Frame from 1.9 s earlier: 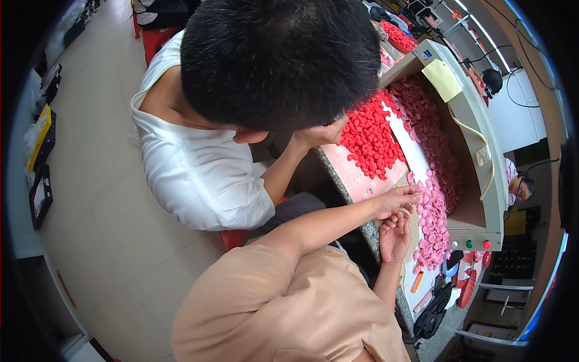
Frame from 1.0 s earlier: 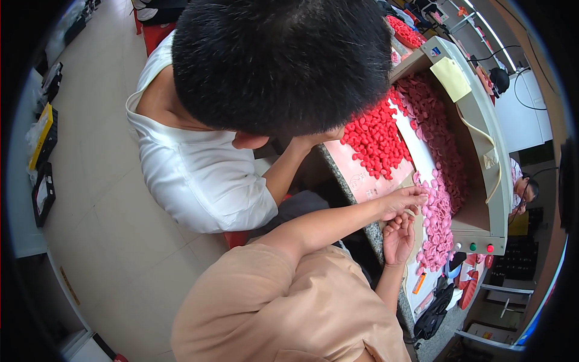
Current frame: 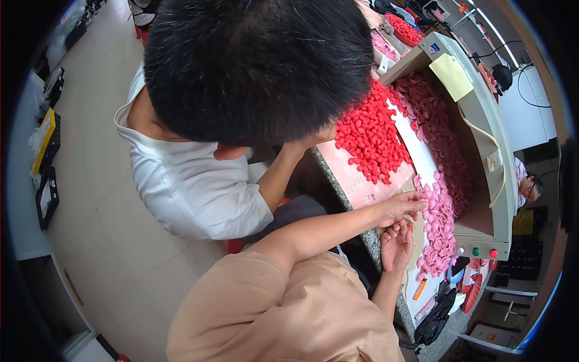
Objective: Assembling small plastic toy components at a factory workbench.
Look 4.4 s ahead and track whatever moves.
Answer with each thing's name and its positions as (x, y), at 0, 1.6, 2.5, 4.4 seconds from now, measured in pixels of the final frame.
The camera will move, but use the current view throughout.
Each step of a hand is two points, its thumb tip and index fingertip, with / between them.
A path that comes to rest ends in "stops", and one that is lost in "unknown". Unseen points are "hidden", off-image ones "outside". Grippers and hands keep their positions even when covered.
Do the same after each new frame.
pink toy body with red parts: (424, 202) (411, 196) (402, 208) (403, 227)
left hand: (425, 203)/(426, 201) (406, 199)/(412, 188) (444, 191)/(443, 192) (414, 210)/(412, 211)
right hand: (411, 232)/(402, 220) (414, 204)/(415, 192) (412, 216)/(411, 208) (399, 235)/(397, 221)

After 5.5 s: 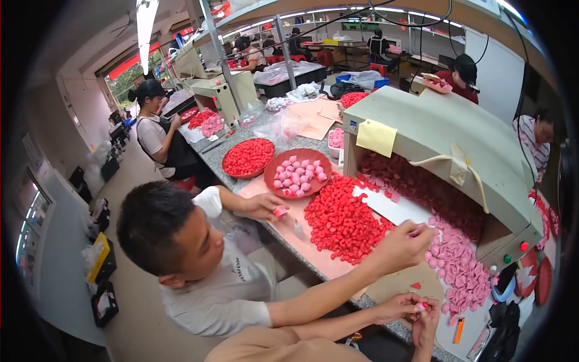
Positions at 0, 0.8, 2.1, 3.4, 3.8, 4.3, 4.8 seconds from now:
pink toy body with red parts: (421, 308) (445, 254) (453, 253) stops
left hand: (419, 307)/(426, 304) (443, 256)/(449, 251) stops
right hand: (425, 312)/(428, 302) (447, 260)/(449, 248) (456, 261)/(454, 250) (457, 262)/(454, 254) unknown

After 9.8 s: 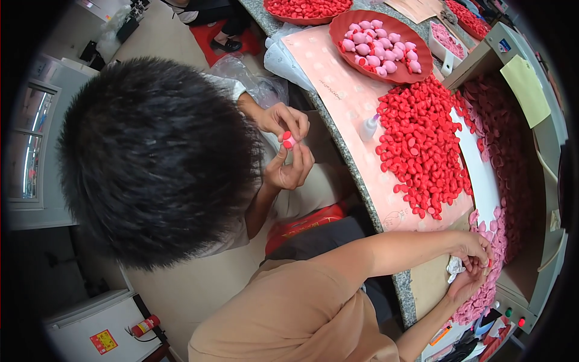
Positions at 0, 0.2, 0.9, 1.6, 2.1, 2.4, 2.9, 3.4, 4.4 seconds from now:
pink toy body with red parts: (489, 263) (489, 263) (489, 264) (489, 264) (489, 263) (488, 263) (487, 261) (478, 260) (478, 257)
left hand: (484, 265)/(487, 263) (484, 266)/(487, 263) (484, 266)/(488, 263) (484, 266)/(488, 263) (484, 266)/(488, 263) (484, 266)/(487, 262) (483, 264)/(486, 260) (477, 257)/(479, 256) (476, 253)/(483, 251)
right hand: (486, 271)/(486, 258) (486, 272)/(485, 258) (486, 272)/(486, 258) (487, 272)/(486, 258) (487, 271)/(486, 258) (485, 271)/(485, 258) (485, 271)/(484, 257) (478, 264)/(481, 256) (477, 262)/(482, 253)

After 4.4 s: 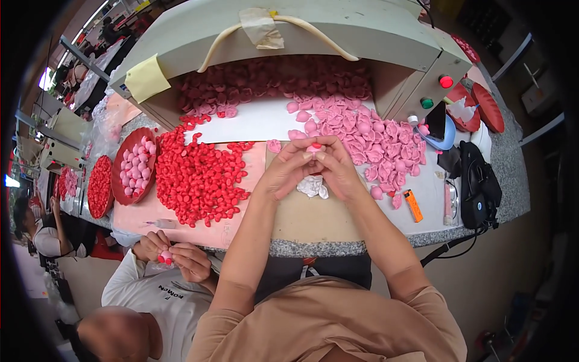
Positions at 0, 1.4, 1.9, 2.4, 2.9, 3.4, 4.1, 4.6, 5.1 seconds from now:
pink toy body with red parts: (315, 149) (263, 143) (268, 146) (264, 147) (269, 146) (269, 145) (272, 144) stops
crumpled white tissue: (312, 186) (312, 186) (312, 186) (312, 186) (312, 186) (312, 186) (312, 186) (303, 178) (303, 173)
left hand: (306, 153)/(311, 142) (252, 146)/(264, 135) (256, 144)/(269, 140) (253, 145)/(267, 138) (257, 145)/(271, 138) (258, 146)/(271, 137) (259, 142)/(276, 135) stops
right hand: (318, 153)/(316, 142) (278, 200)/(268, 195) outside outside outside outside (319, 169)/(320, 143) (309, 173)/(306, 164) (308, 175)/(308, 176)

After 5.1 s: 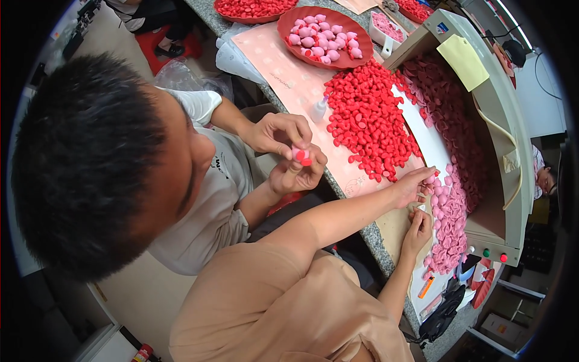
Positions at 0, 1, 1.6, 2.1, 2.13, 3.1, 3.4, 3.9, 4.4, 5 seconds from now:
pink toy body with red parts: (432, 177) (431, 177) (432, 177) (431, 176) (431, 176) (418, 179) (416, 185) (415, 186) (413, 186) (414, 194)
crumpled white tissue: (420, 209) (419, 208) (421, 209) (420, 208) (420, 208) (424, 221) stops
white tissue sheet: hidden hidden hidden hidden hidden hidden (493, 270) (489, 251) (486, 232) (461, 275)
left hand: (432, 169)/(437, 176) (431, 168)/(437, 174) (432, 169)/(435, 176) (432, 168)/(433, 176) (431, 168)/(433, 176) (422, 168)/(420, 179) (422, 175)/(421, 182) (421, 180)/(419, 182) (417, 184)/(416, 180) (418, 201)/(420, 189)
right hand: (419, 213)/(415, 212) (417, 212)/(414, 211) (418, 212)/(414, 210) (417, 211)/(414, 210) (417, 211)/(414, 210) (410, 234)/(415, 231) (449, 279)/(453, 276) (483, 247)/(488, 248) (478, 229)/(482, 231) (447, 270)/(454, 266)

